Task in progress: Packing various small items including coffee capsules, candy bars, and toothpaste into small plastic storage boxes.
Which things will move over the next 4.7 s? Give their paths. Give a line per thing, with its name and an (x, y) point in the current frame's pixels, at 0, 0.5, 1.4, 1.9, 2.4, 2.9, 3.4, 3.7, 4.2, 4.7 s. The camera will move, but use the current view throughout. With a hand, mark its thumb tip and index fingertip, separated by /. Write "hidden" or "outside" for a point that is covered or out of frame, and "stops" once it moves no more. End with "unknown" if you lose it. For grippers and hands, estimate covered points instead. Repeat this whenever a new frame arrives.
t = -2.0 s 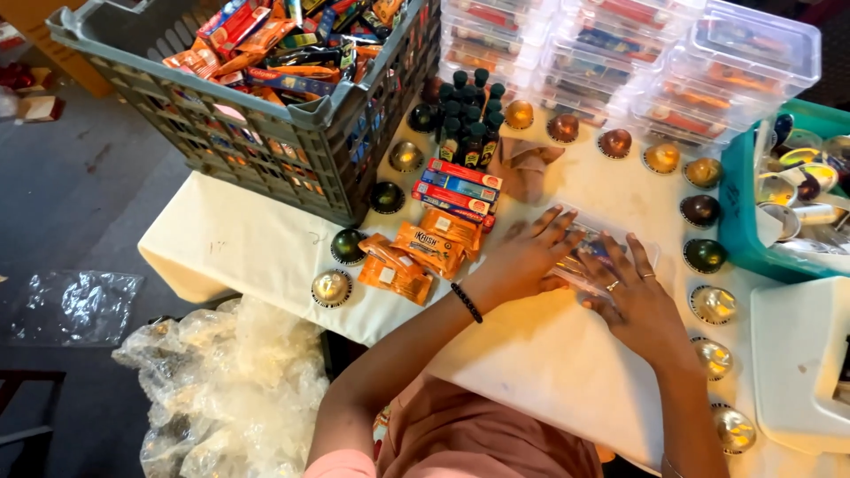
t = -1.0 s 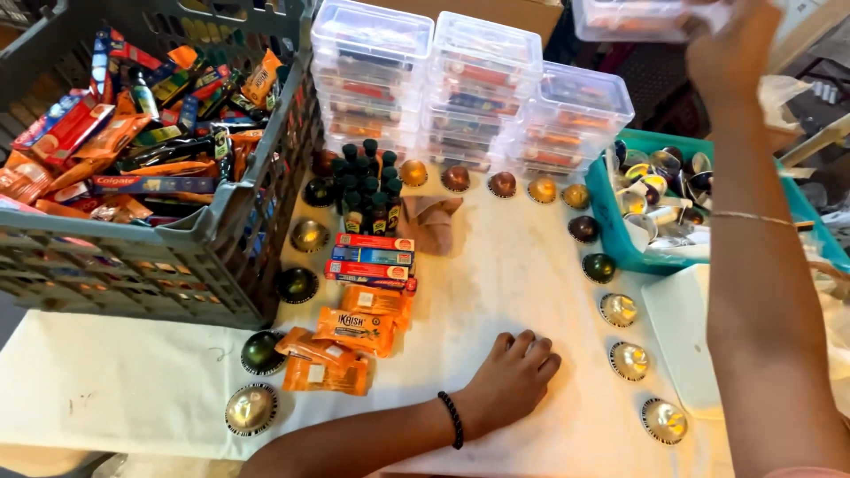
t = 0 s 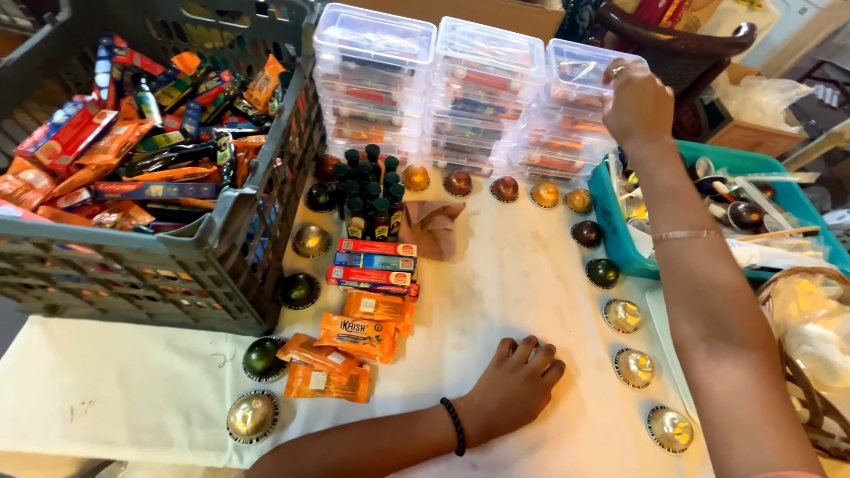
brown wiping cloth: (432, 226) (439, 233) (549, 360) (551, 328) hidden hidden hidden hidden hidden hidden
small orange packet: (319, 356) (319, 356) (317, 355) (524, 260) (534, 248) (511, 260) (490, 266) (507, 271) (521, 266) (512, 263)
left hand: (543, 388)/(554, 366) (548, 387)/(558, 364) (550, 353)/(544, 346) (548, 344)/(556, 338) (514, 282)/(506, 251) (489, 253)/(500, 252) (476, 248)/(494, 249) (488, 256)/(494, 246) (485, 258)/(486, 259) (482, 255)/(491, 247)
right hand: (595, 97)/(604, 78) (458, 248)/(450, 238) (349, 371)/(358, 361) (542, 276)/(534, 259) (536, 262)/(537, 233) (531, 269)/(520, 251) (495, 297)/(493, 259) (521, 284)/(511, 259) (560, 259)/(556, 237) (536, 275)/(526, 256)

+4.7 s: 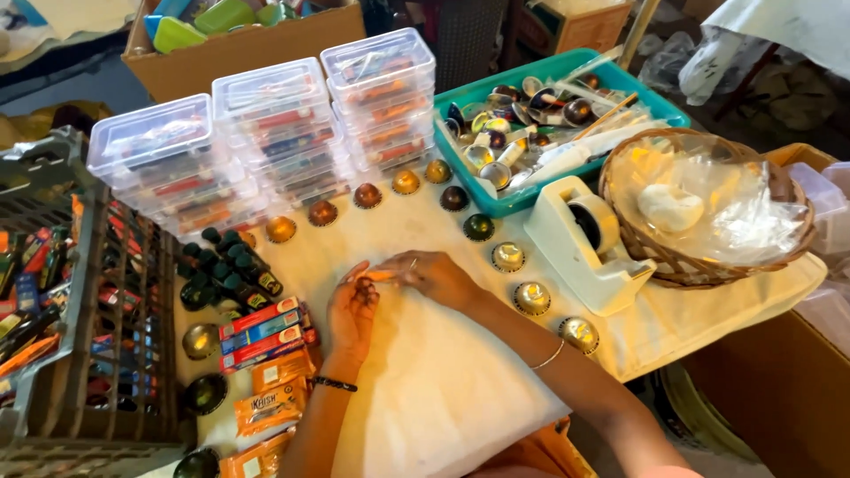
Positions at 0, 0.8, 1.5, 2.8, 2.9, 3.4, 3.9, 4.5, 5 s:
small orange packet: (380, 275) (366, 292) (381, 296) (375, 273) (374, 271) (372, 285) (376, 273) (353, 276) (373, 262)
left hand: (354, 280)/(359, 267) (355, 279)/(354, 270) (357, 276)/(362, 281) (350, 274)/(351, 277) (357, 273)/(348, 268) (346, 274)/(354, 284) (342, 275)/(360, 269) (352, 276)/(363, 292) (350, 272)/(345, 271)
right hand: (400, 277)/(381, 266) (397, 292)/(372, 278) (386, 332)/(355, 281) (393, 279)/(382, 263) (397, 277)/(389, 262) (388, 284)/(381, 252) (398, 270)/(389, 270) (381, 292)/(350, 272) (398, 271)/(399, 268)

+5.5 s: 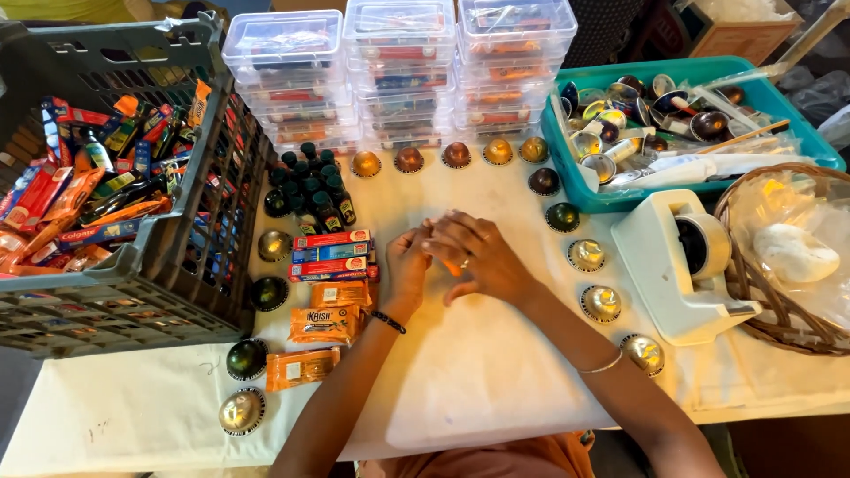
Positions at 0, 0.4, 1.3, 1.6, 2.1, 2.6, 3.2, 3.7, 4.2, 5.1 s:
brown wiping cloth: hidden (466, 249) (445, 242) (476, 259) (467, 223) (473, 218) (481, 215) (487, 237) (497, 212) (464, 233)
small orange packet: (449, 259) (440, 254) (452, 249) (471, 220) (443, 240) (464, 249) (456, 254) (472, 254) (471, 235) hidden
left hand: (426, 223)/(431, 244) (419, 224)/(425, 219) (423, 234)/(421, 220) (442, 230)/(452, 225) (429, 233)/(425, 222) (453, 258)/(451, 252) (458, 292)/(453, 262) (458, 292)/(451, 259) (470, 274)/(454, 243) (483, 292)/(464, 261)
right hand: (445, 304)/(427, 243) (462, 245)/(460, 246) (458, 255)/(438, 237) (473, 228)/(478, 234) (462, 259)/(454, 240) (489, 250)/(467, 233) (461, 253)/(447, 235) (486, 252)/(479, 229) (491, 215)/(491, 188) (459, 247)/(463, 220)

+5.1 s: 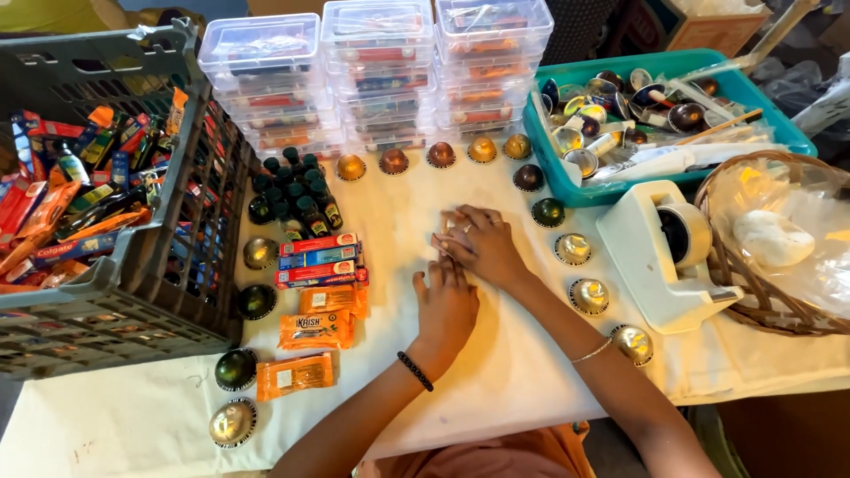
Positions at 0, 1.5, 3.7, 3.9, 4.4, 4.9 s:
brown wiping cloth: (452, 232) (495, 228) (446, 254) (453, 246) (475, 216) (440, 255)
left hand: (473, 290)/(452, 260) (484, 307)/(463, 277) unknown
right hand: (447, 246)/(450, 219) (512, 202)/(496, 224) (448, 246)/(451, 243) (454, 241)/(458, 239) (485, 199)/(481, 213) (434, 247)/(444, 227)

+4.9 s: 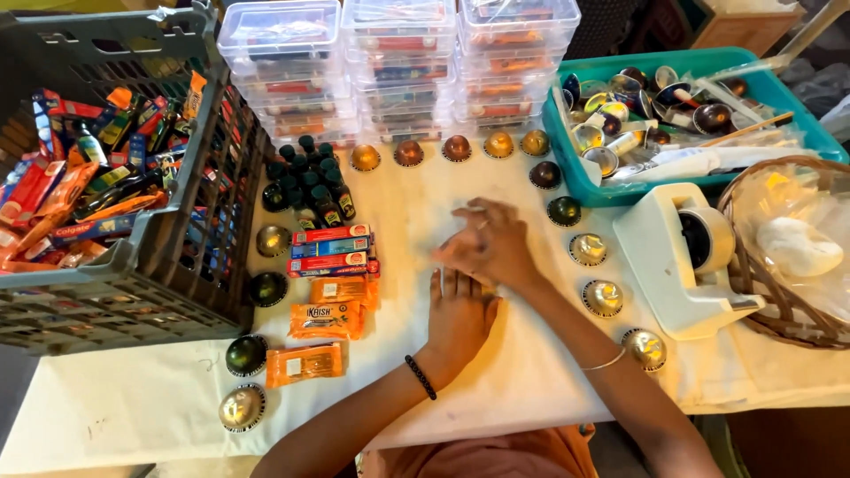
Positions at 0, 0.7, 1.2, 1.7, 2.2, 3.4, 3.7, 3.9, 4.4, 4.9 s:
brown wiping cloth: (461, 248) (480, 223) (466, 251) (473, 231) (488, 222) (499, 212) (510, 200) (507, 200) (463, 232) (487, 217)
small orange packet: (481, 252) (471, 251) (470, 255) (469, 258) (484, 250) (459, 221) (463, 218) (462, 216) (461, 257) (469, 247)
left hand: (496, 299)/(471, 265) (487, 295)/(467, 271) (495, 300)/(469, 268) (493, 296)/(468, 280) (488, 293)/(470, 292) (489, 296)/(473, 296) (484, 283)/(465, 238) (482, 281)/(457, 239) (495, 302)/(470, 283) (493, 304)/(481, 274)
right hand: (455, 241)/(465, 221) (484, 218)/(479, 207) (459, 246)/(472, 218) (482, 211)/(491, 214) (501, 201)/(502, 204) (507, 210)/(505, 199) (522, 195)/(513, 195) (519, 196)/(510, 208) (471, 233)/(478, 215) (505, 213)/(503, 191)

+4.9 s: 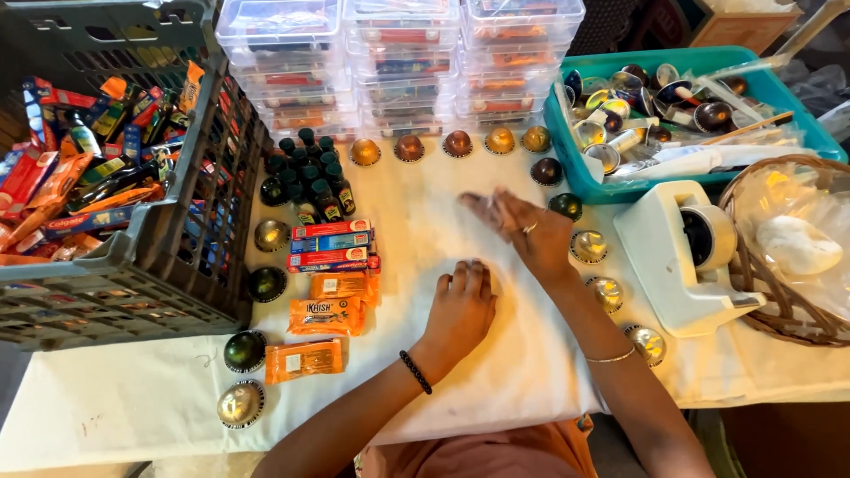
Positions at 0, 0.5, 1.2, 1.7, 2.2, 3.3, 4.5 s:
brown wiping cloth: (489, 212) (483, 210) (490, 205) (513, 192) (464, 225) (509, 206) (513, 206)
left hand: (493, 300)/(482, 270) (506, 302)/(489, 253) (503, 307)/(485, 262) (510, 308)/(501, 278) (487, 297)/(466, 260) (482, 277)/(453, 243) (498, 295)/(472, 245)
right hand: (507, 209)/(505, 187) (498, 204)/(502, 198) (499, 197)/(505, 198) (525, 187)/(525, 179) (475, 223)/(481, 207) (518, 193)/(508, 193) (521, 201)/(517, 190)

